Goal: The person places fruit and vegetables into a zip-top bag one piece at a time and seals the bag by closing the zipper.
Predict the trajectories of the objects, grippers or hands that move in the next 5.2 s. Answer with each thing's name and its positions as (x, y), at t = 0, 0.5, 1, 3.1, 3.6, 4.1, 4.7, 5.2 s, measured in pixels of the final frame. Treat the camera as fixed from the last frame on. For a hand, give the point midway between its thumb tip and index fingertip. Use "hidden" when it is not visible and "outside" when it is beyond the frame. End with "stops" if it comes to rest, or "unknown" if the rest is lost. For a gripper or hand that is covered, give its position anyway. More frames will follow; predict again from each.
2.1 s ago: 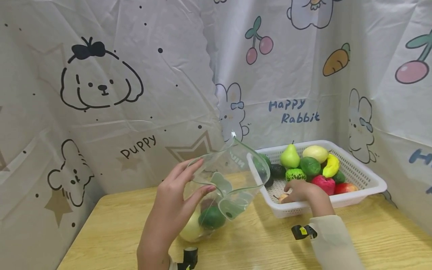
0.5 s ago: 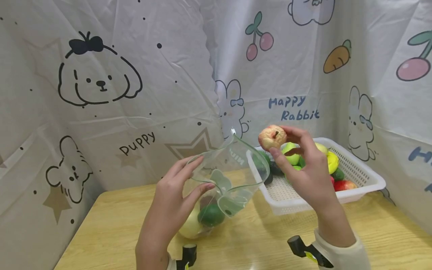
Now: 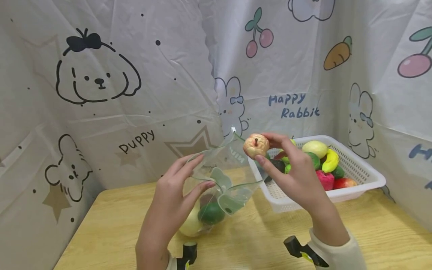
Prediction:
red-yellow apple: (256, 146) (253, 149) (223, 188) stops
pink dragon fruit: (325, 180) (325, 180) (325, 180) hidden (309, 186) (308, 186) (309, 184) (300, 168)

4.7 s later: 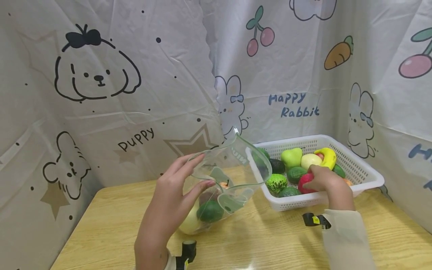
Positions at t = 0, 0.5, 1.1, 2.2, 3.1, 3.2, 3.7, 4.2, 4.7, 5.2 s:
pink dragon fruit: (308, 183) (301, 167) (292, 139) (260, 142) (251, 153) (250, 154) (249, 169) (229, 189) stops
right hand: (297, 178) (291, 161) (287, 138) (261, 146) (248, 154) (247, 155) (245, 156) (253, 152) (265, 159) (270, 175)

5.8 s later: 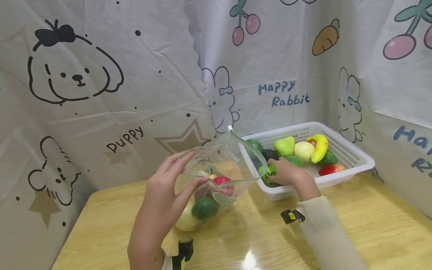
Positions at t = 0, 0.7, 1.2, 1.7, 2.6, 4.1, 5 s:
pink dragon fruit: (222, 186) (221, 187) (221, 187) (222, 187) (224, 187) (222, 189) (209, 187)
bumpy light green custard apple: (269, 173) (267, 172) (270, 166) (273, 150) (267, 131) (223, 164) (225, 194)
right hand: (261, 170) (259, 169) (260, 164) (264, 148) (260, 135) (224, 158) (237, 150)

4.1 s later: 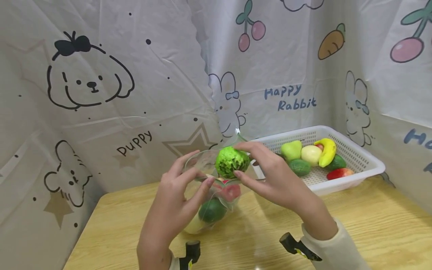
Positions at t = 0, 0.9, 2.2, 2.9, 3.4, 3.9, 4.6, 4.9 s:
pink dragon fruit: (229, 191) (216, 189) stops
bumpy light green custard apple: (232, 162) (232, 193) (232, 195) stops
dark green avocado: (292, 185) (292, 185) (292, 185) (282, 187) (280, 181) (285, 160) (275, 139) (253, 151)
right hand: (230, 160) (243, 153) (275, 171) (271, 184) (267, 183) (271, 159) (266, 141) (246, 153)

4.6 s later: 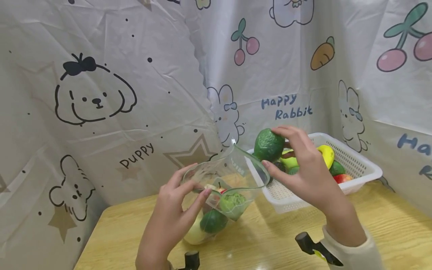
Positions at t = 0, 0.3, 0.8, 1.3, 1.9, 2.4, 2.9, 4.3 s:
clear zip-top bag: (223, 191) (221, 191) (218, 193) (217, 193) (216, 192) (203, 187) (192, 178) (219, 178)
red-yellow apple: (215, 191) (214, 190) (213, 192) hidden hidden (202, 192) hidden hidden
pink dragon fruit: (219, 194) (218, 194) (216, 197) (214, 199) (213, 199) (204, 193) (196, 188) (217, 189)
bumpy light green custard apple: (233, 204) (232, 203) (231, 202) (230, 203) (229, 202) (217, 197) (190, 211) (207, 204)
dark green avocado: (269, 146) (248, 158) (236, 170) (221, 177) (191, 199) (187, 202) hidden hidden
left hand: (205, 192) (205, 192) (205, 191) (205, 190) (203, 187) (179, 172) (162, 161) (202, 165)
right hand: (261, 148) (243, 160) (230, 169) (225, 170) (228, 170) (224, 157) (205, 137) (279, 156)

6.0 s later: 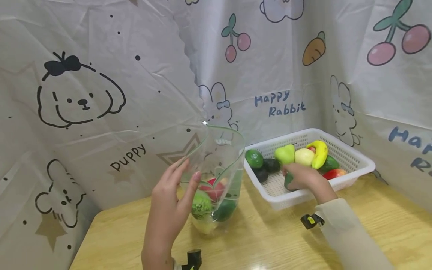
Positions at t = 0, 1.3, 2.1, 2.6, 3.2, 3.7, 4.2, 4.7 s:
dark green avocado: (292, 181) (257, 144) (220, 151) (219, 150) hidden hidden hidden hidden
right hand: (280, 179) (251, 142) (219, 155) (221, 153) (221, 156) (225, 155) (249, 141) (296, 150)

